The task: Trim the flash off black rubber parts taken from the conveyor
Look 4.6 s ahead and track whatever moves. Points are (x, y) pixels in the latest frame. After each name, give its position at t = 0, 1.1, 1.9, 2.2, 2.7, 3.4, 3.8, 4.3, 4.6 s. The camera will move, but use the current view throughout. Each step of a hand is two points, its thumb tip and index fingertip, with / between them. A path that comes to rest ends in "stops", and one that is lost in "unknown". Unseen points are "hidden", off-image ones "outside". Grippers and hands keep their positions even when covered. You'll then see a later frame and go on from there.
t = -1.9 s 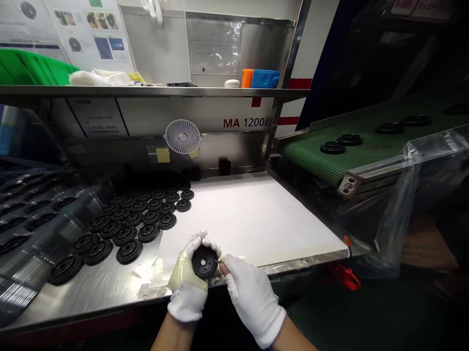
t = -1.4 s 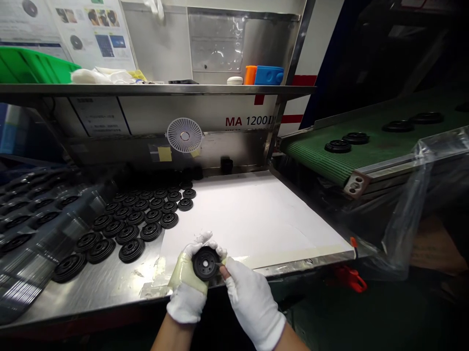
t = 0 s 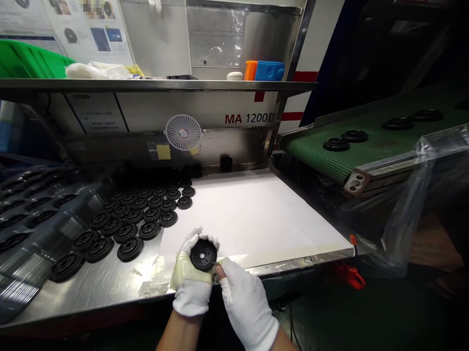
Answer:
black round rubber part: (203, 255) (208, 257) (211, 260) (211, 256) (208, 259) (223, 274) (223, 280) (242, 318) (239, 312)
slim utility knife: (216, 265) (217, 270) (225, 265) (235, 267) (252, 271) (259, 265) (258, 272) (246, 273) (265, 265)
left hand: (200, 237)/(198, 229) (203, 237)/(204, 232) (207, 242)/(213, 232) (208, 236)/(210, 229) (205, 239)/(209, 232) (218, 244)/(229, 244) (216, 247)/(231, 250) (229, 265)/(258, 277) (224, 258)/(264, 296)
right hand: (220, 270)/(220, 281) (222, 273)/(222, 285) (230, 269)/(229, 280) (224, 276)/(222, 288) (240, 270)/(246, 276) (259, 262)/(272, 279) (265, 273)/(281, 286) (266, 261)/(255, 279) (277, 264)/(274, 273)

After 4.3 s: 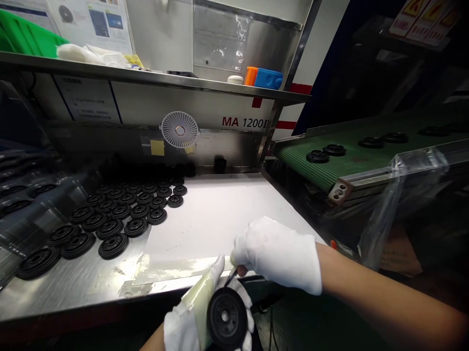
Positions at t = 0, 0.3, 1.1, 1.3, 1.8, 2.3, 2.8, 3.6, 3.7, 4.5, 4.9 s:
black round rubber part: (226, 318) (225, 313) (209, 296) (207, 288) (193, 237) (186, 208) stops
black round rubber part: (317, 156) (317, 156) (288, 194) (280, 205) (259, 233) (215, 258) (184, 263) (192, 260) (193, 259) (195, 253) (194, 258)
slim utility knife: (233, 273) (252, 265) (308, 158) (311, 151) (266, 215) (225, 234) (211, 262) stops
left hand: (217, 265)/(245, 277) (212, 258)/(249, 296) (200, 253)/(227, 279) (198, 249)/(222, 272) (215, 223)/(217, 223) (208, 234)/(218, 231) (187, 235)/(191, 235) (191, 237)/(194, 233) (192, 236)/(194, 232) (190, 232)/(188, 220) (193, 233)/(193, 229)
right hand: (253, 261)/(241, 279) (264, 265)/(260, 274) (299, 160)/(311, 152) (300, 155)/(317, 150) (258, 222)/(256, 223) (218, 241)/(220, 241) (216, 266)/(216, 277) (212, 267)/(209, 273) (211, 265)/(209, 273) (205, 270)/(203, 279) (212, 267)/(210, 276)

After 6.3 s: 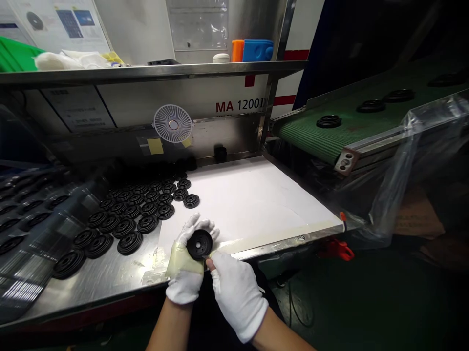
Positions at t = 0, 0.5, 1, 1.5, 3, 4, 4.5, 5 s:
black round rubber part: (199, 245) (198, 246) (198, 247) (200, 245) (228, 257) (225, 256) (221, 257) (226, 264)
slim utility knife: (215, 251) (215, 252) (214, 253) (217, 250) (281, 267) (255, 235) (260, 224) (249, 247)
left hand: (194, 228)/(197, 217) (190, 228)/(191, 218) (193, 228)/(194, 221) (196, 226)/(197, 220) (216, 227)/(226, 219) (215, 233)/(223, 221) (213, 233)/(223, 232) (224, 261)/(229, 236)
right hand: (214, 259)/(213, 269) (211, 260)/(210, 269) (219, 256)/(219, 265) (221, 253)/(221, 264) (267, 270)/(266, 277) (241, 245)/(249, 252) (259, 225)/(258, 227) (244, 247)/(248, 257)

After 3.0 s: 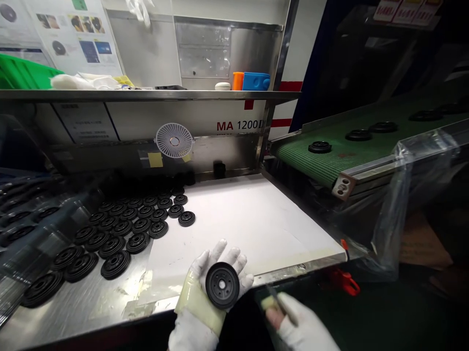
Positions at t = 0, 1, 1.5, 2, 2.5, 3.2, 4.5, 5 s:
black round rubber part: (222, 286) (216, 285) (210, 287) (215, 296) (216, 295) (218, 297) (150, 248) (150, 248)
slim utility knife: (280, 302) (251, 264) (256, 251) (245, 277) (248, 283) (249, 299) (296, 148) (313, 130)
left hand: (210, 251)/(221, 241) (208, 258)/(218, 243) (206, 258)/(217, 256) (216, 294)/(224, 262) (219, 294)/(224, 263) (221, 294)/(228, 264) unknown
right hand: (264, 305)/(263, 314) (235, 274)/(244, 283) (255, 253)/(254, 254) (239, 277)/(242, 289) (243, 284)/(252, 296) (243, 301)/(258, 314) (295, 157)/(296, 160) (309, 139)/(313, 139)

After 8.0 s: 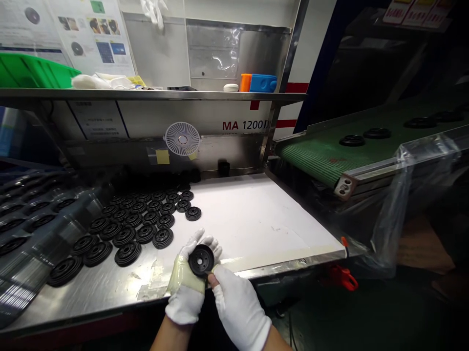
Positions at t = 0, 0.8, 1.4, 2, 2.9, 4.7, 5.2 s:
black round rubber part: (201, 260) (205, 259) (203, 260) (204, 261) (205, 261) (209, 261) (213, 270)
slim utility knife: (210, 274) (218, 269) (214, 269) (216, 269) (218, 269) hidden (296, 279)
left hand: (198, 244)/(199, 233) (202, 239)/(202, 233) (198, 239)/(199, 236) (200, 241)/(200, 235) (203, 244)/(207, 234) (198, 250)/(206, 231) (203, 256)/(216, 248)

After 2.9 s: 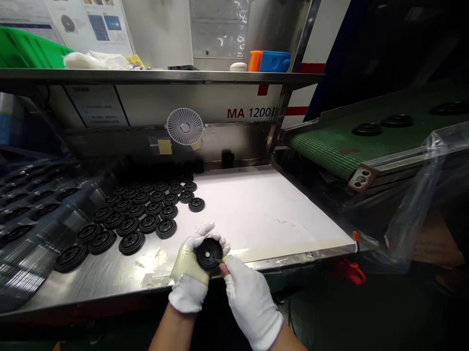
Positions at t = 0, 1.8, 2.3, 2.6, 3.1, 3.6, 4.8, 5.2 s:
black round rubber part: (209, 253) (213, 253) (217, 262) (216, 265) (215, 282) (217, 284) stops
slim utility knife: (222, 261) hidden (306, 276) (281, 274) (260, 264) (261, 267) (263, 271) (259, 269)
left hand: (207, 236)/(211, 226) (202, 242)/(209, 223) (207, 249)/(219, 240) (205, 252)/(219, 243) (209, 252)/(231, 267) (210, 254)/(233, 274) (210, 253)/(235, 275) (208, 256)/(237, 286)

